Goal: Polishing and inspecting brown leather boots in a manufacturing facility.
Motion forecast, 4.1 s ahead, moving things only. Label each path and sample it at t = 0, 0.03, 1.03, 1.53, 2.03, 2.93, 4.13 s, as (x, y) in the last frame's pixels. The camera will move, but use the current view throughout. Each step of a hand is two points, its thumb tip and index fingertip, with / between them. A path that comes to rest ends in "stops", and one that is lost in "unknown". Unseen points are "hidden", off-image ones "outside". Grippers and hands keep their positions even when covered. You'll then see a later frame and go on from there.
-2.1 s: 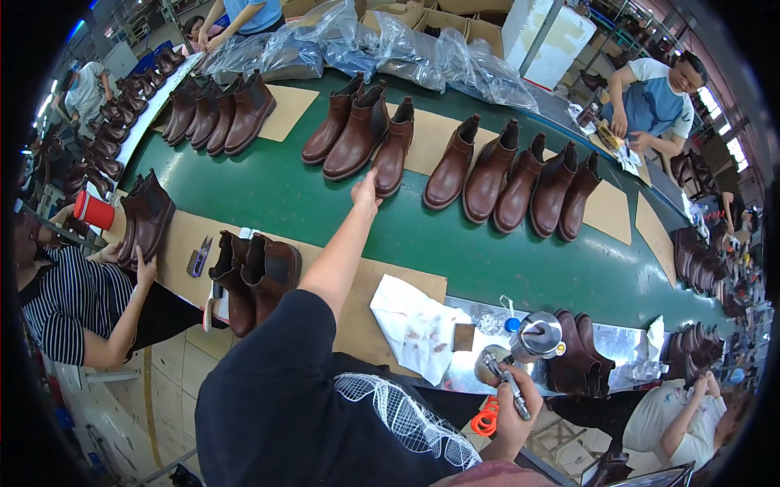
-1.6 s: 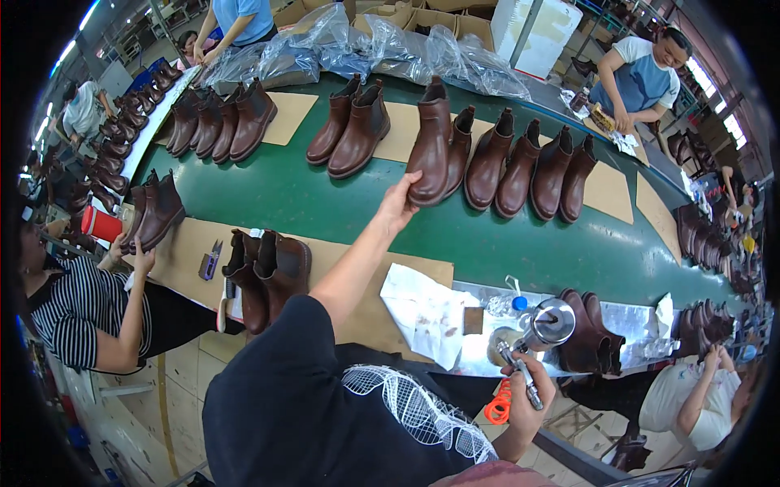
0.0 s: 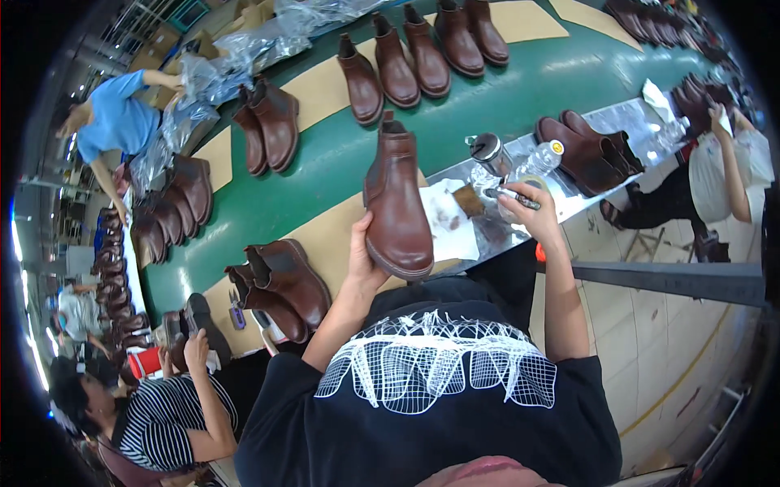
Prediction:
brown leather ankle boot: (397, 201) (398, 202) (403, 216) (401, 222) (404, 217) (372, 203) (362, 208)
brown leather ankle boot: (361, 82) (361, 82) (361, 82) (361, 82) (361, 82) (361, 82) (377, 125)
metal spray gun with cup: (497, 174) (503, 174) (539, 187) (545, 192) (537, 200) stops
left hand: (371, 210)/(403, 201) (371, 212)/(404, 202) (375, 226)/(406, 218) (373, 229)/(403, 223) (375, 224)/(408, 218) (353, 217)/(385, 204) (347, 225)/(382, 206)
right hand: (506, 201)/(510, 192) (509, 201)/(512, 191) (539, 214)/(546, 205) (539, 217)/(550, 207) (539, 225)/(554, 203) (439, 216)/(438, 203) (411, 145)/(413, 150)

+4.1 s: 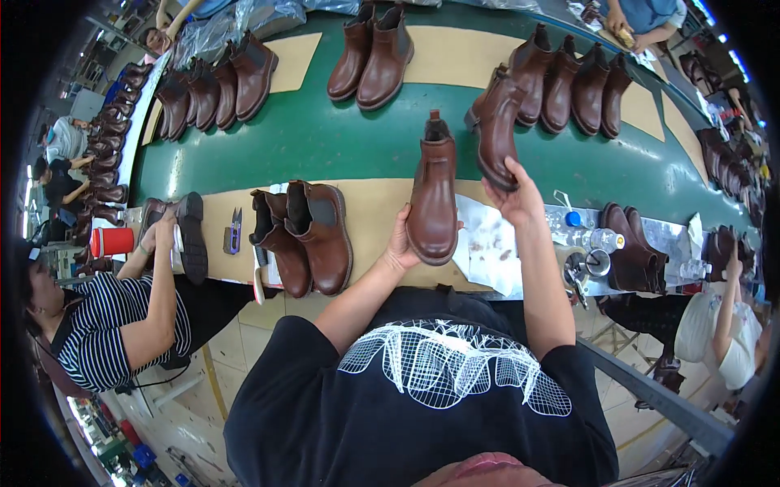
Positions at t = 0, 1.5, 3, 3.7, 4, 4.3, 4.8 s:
brown leather ankle boot: (434, 195) (460, 163) (461, 151) (684, 143) (697, 209) (673, 247) (661, 260)
brown leather ankle boot: (496, 128) (511, 175) (511, 144) (708, 160) (714, 218) (689, 251) (684, 259)
left hand: (408, 202)/(446, 198) (450, 182)/(468, 179) (431, 174)/(456, 176) (441, 190)/(440, 173) (439, 199)/(440, 180) stops
right hand: (508, 161)/(501, 163) (484, 200)/(543, 195) (511, 167)/(537, 151) (704, 178)/(716, 184) (712, 245)/(717, 250) (686, 276)/(683, 279) (675, 287)/(672, 290)

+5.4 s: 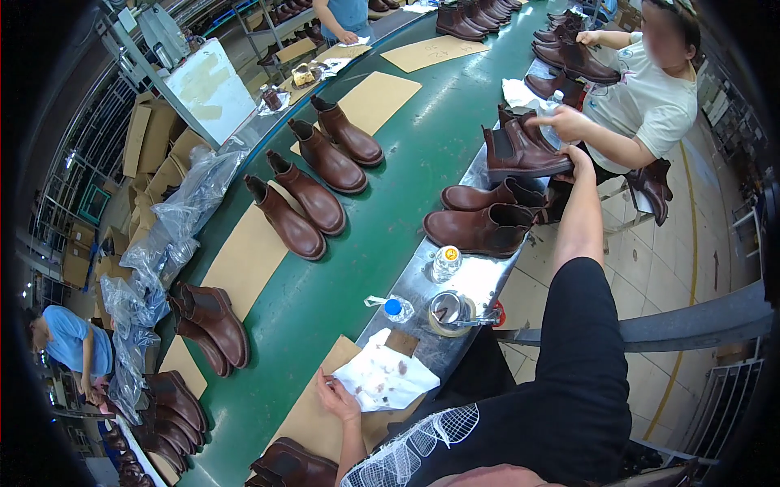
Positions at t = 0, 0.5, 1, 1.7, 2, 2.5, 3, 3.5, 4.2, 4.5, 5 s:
brown leather ankle boot: (524, 156) (527, 166) (498, 162) (487, 166) (477, 192) stops
brown leather ankle boot: (531, 134) (544, 147) (522, 142) (503, 133) (499, 155) stops
brown leather ankle boot: (218, 323) (218, 323) (218, 323) (218, 323) (218, 323) (218, 323) (223, 314) (214, 318) (219, 460) outside (314, 453)
metal spray gun with cup: (456, 314) (456, 314) (456, 314) (456, 314) (456, 314) (456, 314) (456, 314) (474, 295) (504, 296) (499, 347) (447, 445)
left hand: (335, 380)/(319, 370) (336, 379)/(321, 369) (336, 380)/(320, 369) (344, 368)/(326, 362) (341, 362)/(324, 357) (260, 370)/(262, 365) (231, 334)/(244, 335) (235, 325)/(243, 322) (258, 439)/(260, 412) (259, 441)/(278, 408) (308, 429)/(330, 396)
right hand: (556, 152)/(558, 155) (559, 174)/(573, 166) (539, 170)/(558, 167) (508, 133)/(515, 142) (490, 102)/(491, 104) (500, 341)/(494, 336) (487, 325)/(501, 290) (493, 307)/(494, 297) (506, 307)/(509, 302) (510, 344)/(506, 322) (473, 421)/(448, 388)

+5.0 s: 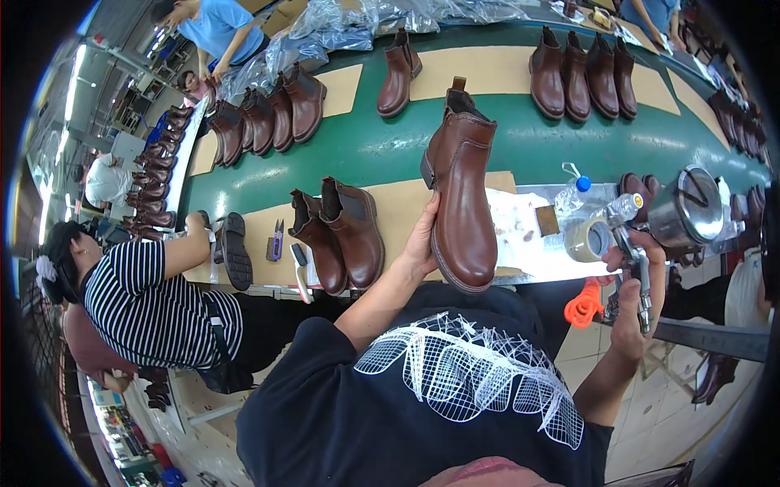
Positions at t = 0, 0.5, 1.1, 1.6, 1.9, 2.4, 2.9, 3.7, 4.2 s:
brown leather ankle boot: (462, 189) (463, 174) (465, 168) (465, 162) (469, 157) (472, 154) (473, 146) (471, 140) (482, 144)
metal spray gun with cup: (658, 237) (614, 214) (626, 191) (612, 191) (604, 196) (577, 204) (563, 195) (607, 203) (590, 180)
left hand: (430, 192)/(469, 193) (460, 215)/(457, 197) (476, 221)/(455, 199) (478, 215)/(454, 191) (481, 210)/(457, 185) (485, 204)/(458, 178) (486, 195)/(461, 169) (477, 184)/(456, 159) (484, 187)/(467, 164)
right hand: (627, 278)/(632, 237) (596, 273)/(590, 233) (601, 242)/(600, 213) (590, 239)/(591, 214) (580, 245)/(582, 221) (550, 261)/(558, 234) (545, 255)/(547, 227) (593, 244)/(590, 224) (567, 240)/(574, 214)

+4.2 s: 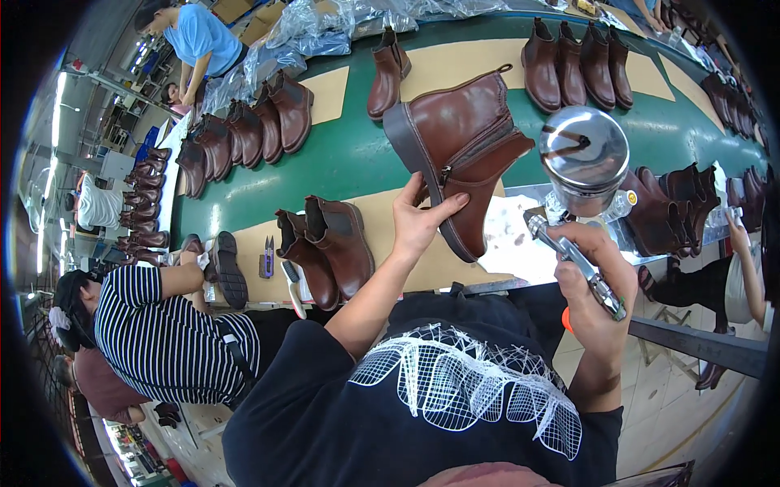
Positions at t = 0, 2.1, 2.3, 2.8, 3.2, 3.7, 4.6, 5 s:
brown leather ankle boot: (459, 152) (447, 199) (449, 203) (444, 199) (439, 200) (439, 211) (446, 191) (437, 165)
metal spray gun with cup: (578, 205) (613, 206) (604, 218) (563, 246) (569, 247) (585, 239) (588, 210) (550, 214)
left hand: (465, 199)/(447, 173) (427, 196)/(469, 200) (431, 190)/(480, 210) (429, 188)/(472, 192) (416, 191)/(461, 193) (410, 197)/(458, 205) (420, 204)/(454, 202) (457, 219)/(430, 181)
right hand: (552, 269)/(561, 237) (587, 257)/(593, 233) (574, 272)/(582, 246) (539, 307)/(551, 278) (548, 300)/(556, 277) (562, 284)/(569, 263) (574, 246)/(574, 229) (542, 262)/(543, 242)

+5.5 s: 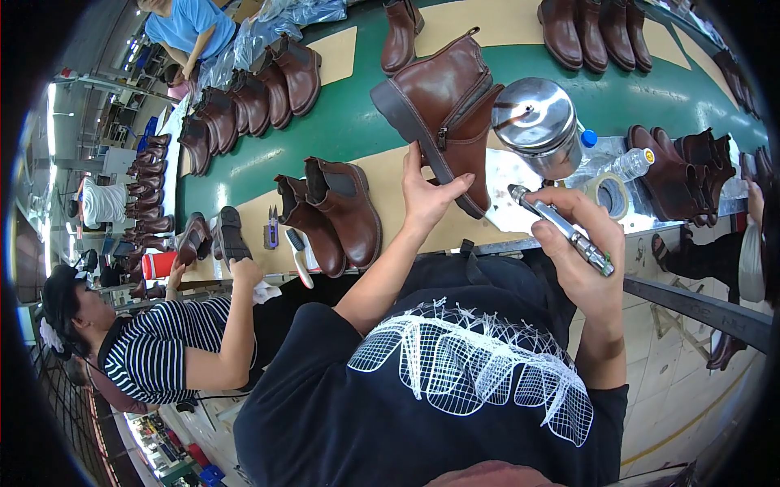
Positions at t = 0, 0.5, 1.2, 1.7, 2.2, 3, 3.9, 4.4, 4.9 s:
brown leather ankle boot: (442, 119) (443, 118) (448, 130) (457, 142) (457, 163) (455, 157) stops
metal spray gun with cup: (544, 170) (555, 168) (586, 162) (602, 160) (607, 167) (581, 192) (592, 203) (592, 200) (571, 198)
left hand: (470, 175)/(429, 140) (470, 177)/(431, 136) (461, 185)/(440, 143) (451, 189)/(448, 161) (423, 172)/(471, 170) (420, 152)/(472, 146) (440, 154)/(483, 156) (423, 155)/(477, 149) (432, 152)/(476, 151)
right hand: (532, 226)/(539, 203) (545, 224)/(552, 204) (572, 216)/(575, 195) (586, 211)/(587, 189) (589, 218)/(590, 195) (563, 252)/(571, 228) (569, 263)/(576, 236) (568, 263)/(578, 231) (560, 248)/(564, 225)

